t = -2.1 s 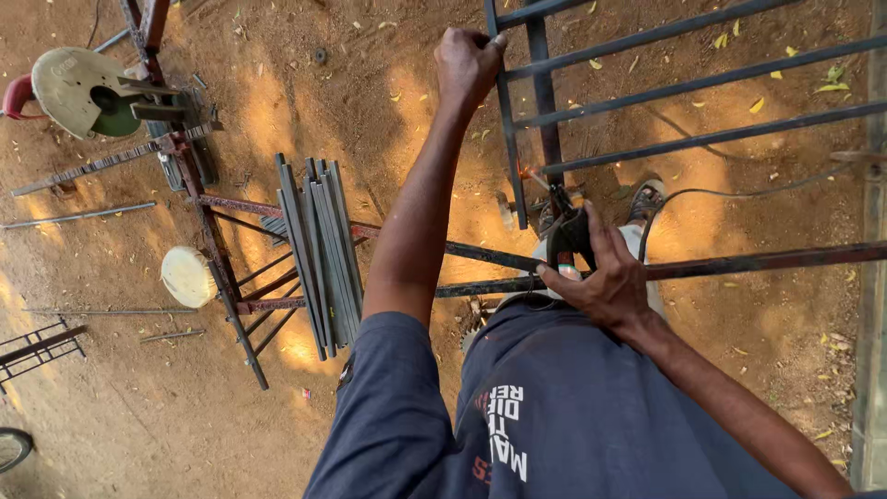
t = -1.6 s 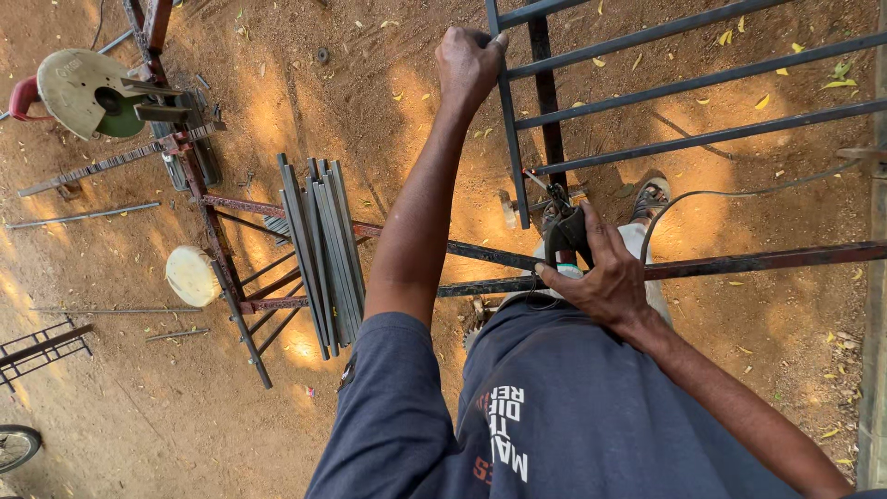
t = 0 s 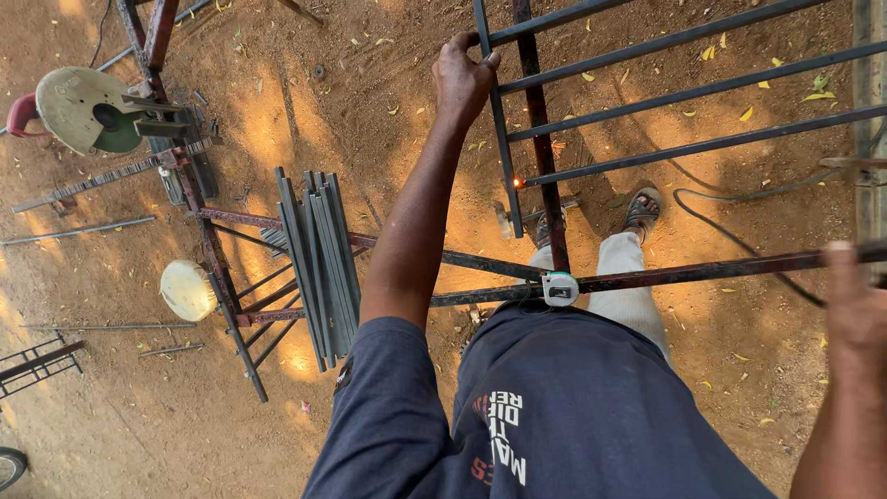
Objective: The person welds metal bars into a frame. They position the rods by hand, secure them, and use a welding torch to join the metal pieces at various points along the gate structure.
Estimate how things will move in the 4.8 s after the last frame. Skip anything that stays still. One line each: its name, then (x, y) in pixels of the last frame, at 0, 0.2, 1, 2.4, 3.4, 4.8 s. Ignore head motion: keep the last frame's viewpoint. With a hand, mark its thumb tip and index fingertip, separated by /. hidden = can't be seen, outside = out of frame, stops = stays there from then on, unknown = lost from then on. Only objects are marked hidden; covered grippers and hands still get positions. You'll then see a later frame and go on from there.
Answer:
silver and green tape measure: (560, 288) (560, 288) (560, 288) (536, 294) (622, 217) hidden
grey metal gate frame with parallel bars: (669, 79) (674, 80) (678, 76) (673, 71) (684, 65) (658, 69)
left hand: (496, 57)/(476, 36) (497, 58)/(482, 40) (489, 62)/(479, 50) (491, 61)/(478, 47) (481, 61)/(481, 59) (475, 65)/(460, 49)
right hand: (824, 274)/(865, 269) (861, 262)/(882, 272) (877, 256)/outside (546, 312)/(545, 278) (619, 238)/(627, 208) (626, 7)/outside

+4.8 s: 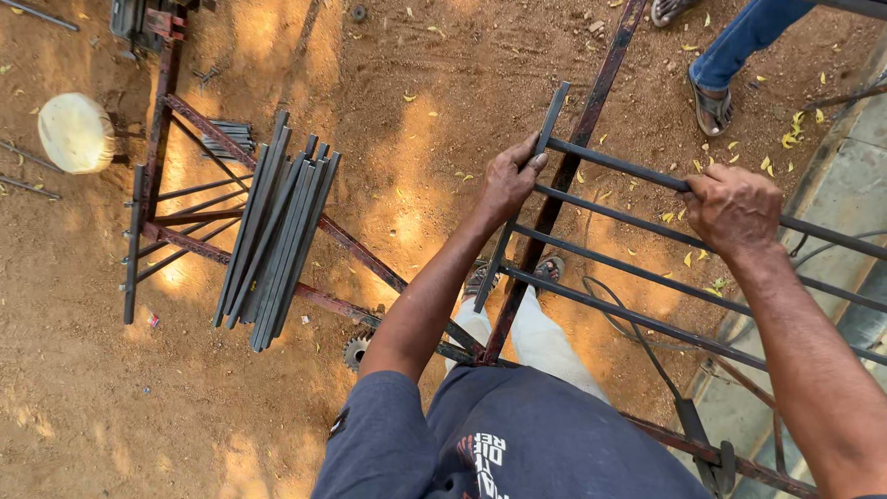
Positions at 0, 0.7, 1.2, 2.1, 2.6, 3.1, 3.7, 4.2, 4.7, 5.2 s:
right hand: (681, 191)/(699, 193) (685, 183)/(701, 187) (685, 183)/(695, 185) (633, 182)/(642, 171) (597, 151)/(602, 160) (590, 161)/(597, 162) (589, 168)/(599, 167) stops

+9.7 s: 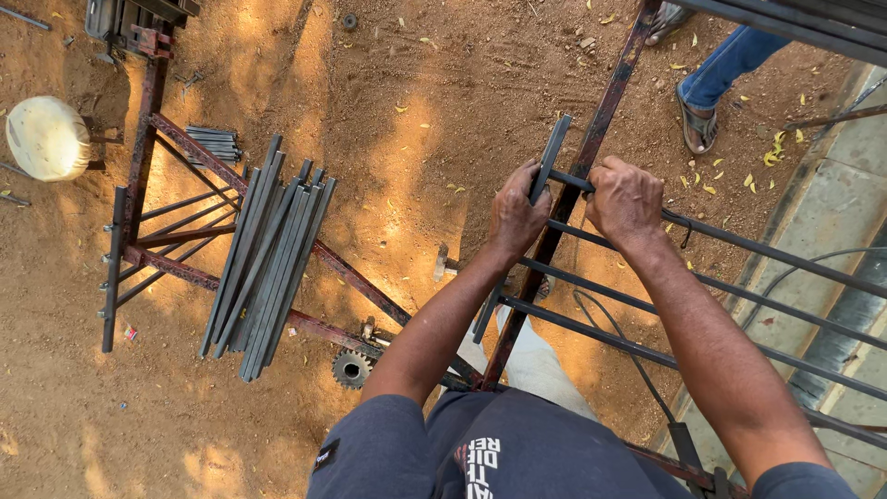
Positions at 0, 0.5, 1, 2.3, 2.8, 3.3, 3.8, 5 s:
silver and green tape measure: hidden hidden hidden (543, 324) (502, 261) hidden hidden hidden
grey metal gate frame with parallel bars: (675, 295) (674, 296) (677, 295) (675, 330) (675, 330) (695, 311) (721, 322) (675, 312)
left hand: (544, 189)/(537, 167) (545, 187)/(538, 166) (541, 189)/(536, 172) (569, 324)/(554, 314) (525, 261)/(518, 250) (560, 167)/(544, 172) (556, 141)/(538, 134) (526, 149)/(523, 147)
right hand: (596, 180)/(600, 189) (597, 181)/(600, 190) (601, 217)/(615, 182) (577, 348)/(577, 319) (602, 391)/(617, 364) (627, 428)/(645, 414) (649, 433)/(650, 430) (735, 478)/(706, 452)

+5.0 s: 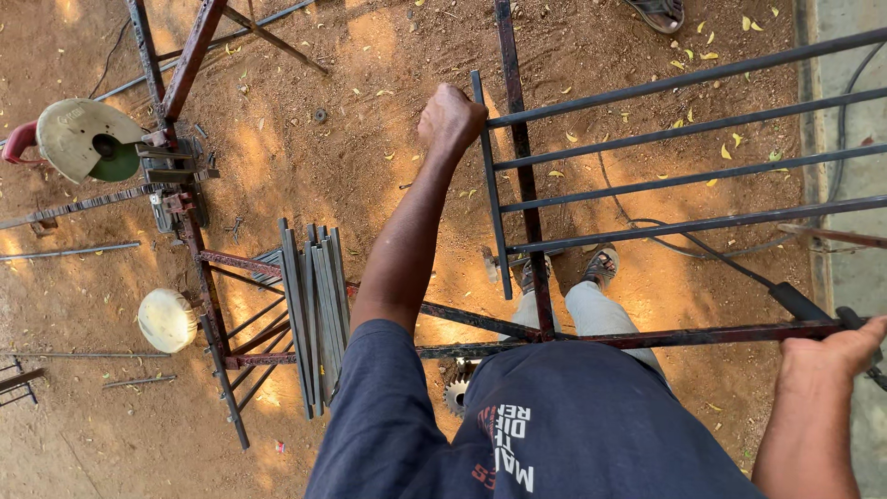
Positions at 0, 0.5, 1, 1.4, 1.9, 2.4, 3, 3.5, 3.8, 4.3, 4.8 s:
black welding electrode holder: (827, 324) (824, 336) (821, 315) (733, 325) (563, 287) (556, 284) (562, 284) (557, 289) (559, 284) stops
grey metal gate frame with parallel bars: (665, 158) (660, 162) (662, 139) (649, 154) (646, 155) stops
left hand: (466, 112)/(463, 113) (472, 119)/(466, 124) (490, 118)/(479, 123) (483, 89)/(471, 98) (484, 84)/(484, 85) stops
right hand: outside/(857, 302) (867, 307)/(870, 340) (853, 294)/(854, 314) (722, 332)/(737, 301) (534, 321)/(575, 250) stops

